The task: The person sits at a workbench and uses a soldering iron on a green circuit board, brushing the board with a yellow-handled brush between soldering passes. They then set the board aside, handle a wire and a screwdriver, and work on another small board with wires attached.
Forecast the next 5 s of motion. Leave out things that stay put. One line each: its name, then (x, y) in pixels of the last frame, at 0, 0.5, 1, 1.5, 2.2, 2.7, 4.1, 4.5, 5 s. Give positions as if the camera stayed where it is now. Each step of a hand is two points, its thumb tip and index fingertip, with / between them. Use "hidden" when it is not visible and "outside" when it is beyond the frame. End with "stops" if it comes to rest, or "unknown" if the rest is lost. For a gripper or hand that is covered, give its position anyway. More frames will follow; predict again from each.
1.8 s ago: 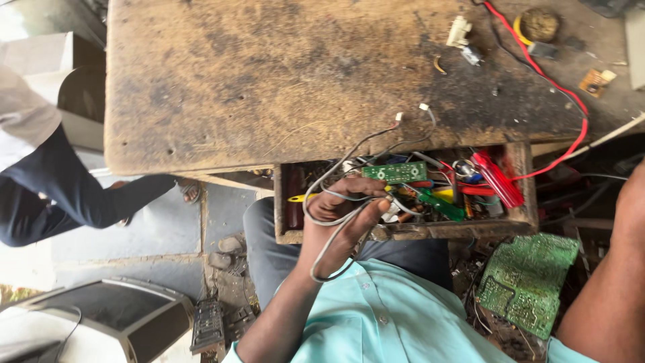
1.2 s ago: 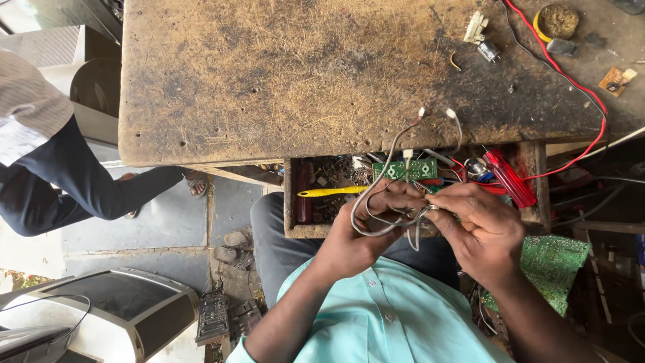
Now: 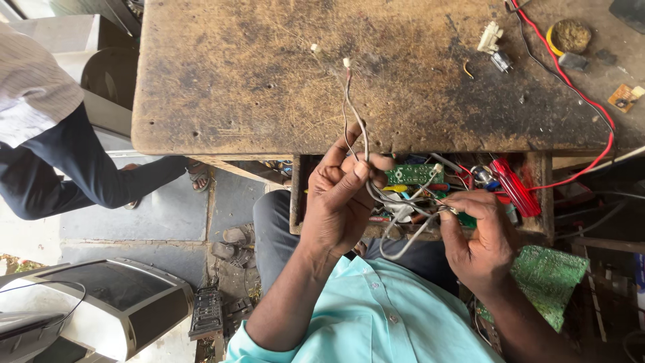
grey wire bundle with white connectors: (385, 197) (380, 176) (383, 191) (379, 197) (445, 204) stops
left hand: (363, 167)/(365, 125) (370, 148)/(376, 134) (360, 128)/(368, 118) (369, 139)/(378, 144) (450, 210)/(457, 194) (448, 213)/(452, 215) (447, 211)/(459, 202) (447, 209)/(455, 208) (448, 211)/(460, 200)
right hand: (445, 209)/(453, 203) (433, 212)/(442, 204) (453, 210)/(460, 205) (445, 214)/(448, 202) (476, 205)/(481, 187) (483, 205)/(478, 188) (483, 195)/(465, 175) (481, 198)/(475, 173) (480, 192)/(469, 178)

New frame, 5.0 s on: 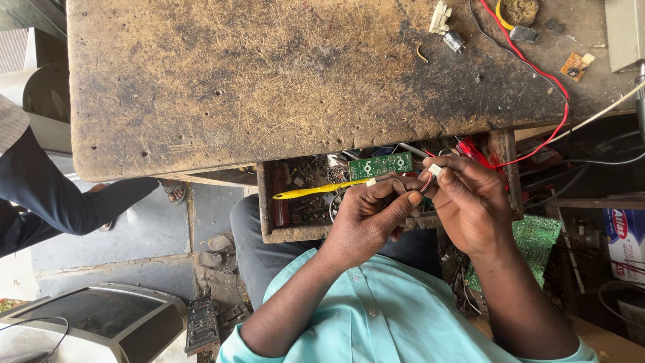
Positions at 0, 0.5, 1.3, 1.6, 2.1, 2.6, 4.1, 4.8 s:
grey wire bundle with white connectors: (409, 190) (408, 189) (407, 186) (408, 191) (404, 192) (412, 193) (391, 210) (382, 222)
left hand: (416, 199)/(427, 186) (414, 200)/(425, 185) (409, 187)/(419, 193) (415, 197)/(412, 184) (413, 197)/(410, 188) (417, 205)/(413, 195) (347, 165)/(364, 138) (393, 186)/(405, 177)
right hand: (447, 175)/(435, 162) (441, 176)/(430, 165) (460, 173)/(448, 164) (441, 196)/(438, 172) (433, 195)/(436, 185) (451, 177)/(443, 170) (447, 187)/(446, 180) (429, 216)/(428, 207)

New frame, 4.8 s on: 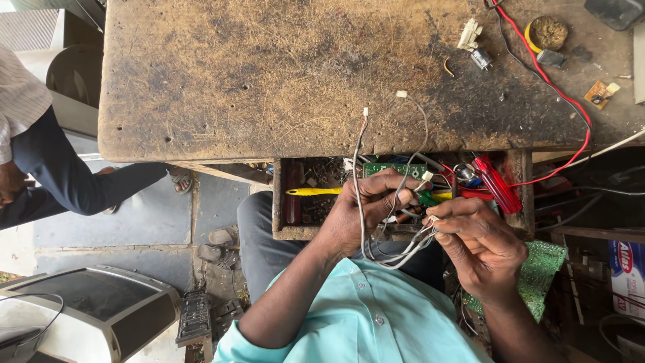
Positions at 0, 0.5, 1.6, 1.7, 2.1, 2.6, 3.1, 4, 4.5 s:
grey wire bundle with white connectors: (393, 230) (397, 217) (360, 190) (363, 185) (349, 185) (385, 206) (382, 219) (400, 258) (405, 255)
left hand: (408, 196)/(420, 188) (363, 179)/(372, 164) (289, 140)/(294, 136) (289, 135)/(295, 132) (249, 126)/(262, 125) (323, 190)/(266, 166) (367, 222)/(376, 185) (405, 279)/(405, 254) (384, 283)/(378, 267)
right hand: (440, 229)/(441, 220) (464, 202)/(467, 189) (466, 203)/(475, 180) (459, 205)/(463, 183) (451, 214)/(458, 204) (472, 218)/(484, 210) (458, 251)/(466, 245) (439, 255)/(438, 245) (466, 243)/(469, 233)

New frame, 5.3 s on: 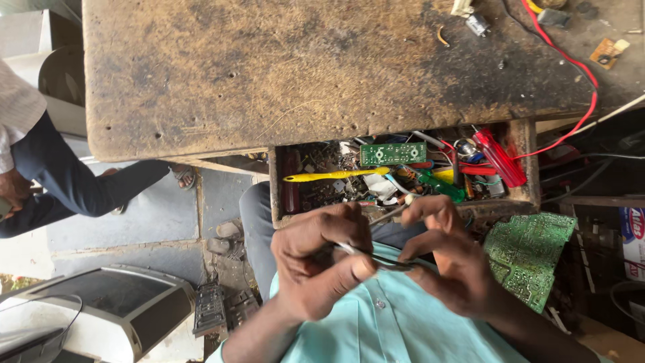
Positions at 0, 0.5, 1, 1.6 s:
grey wire bundle with white connectors: (375, 254) (489, 245) hidden hidden
small narrow green circuit board: (393, 153) (393, 153) (396, 154) (399, 187)
left hand: (371, 271)/(361, 253) (440, 247)/(439, 207) (383, 182)/(383, 147) (385, 205)/(396, 179)
right hand: (408, 268)/(407, 257) (563, 282)/(557, 263) (613, 262)/(616, 255) (487, 192)/(496, 176)

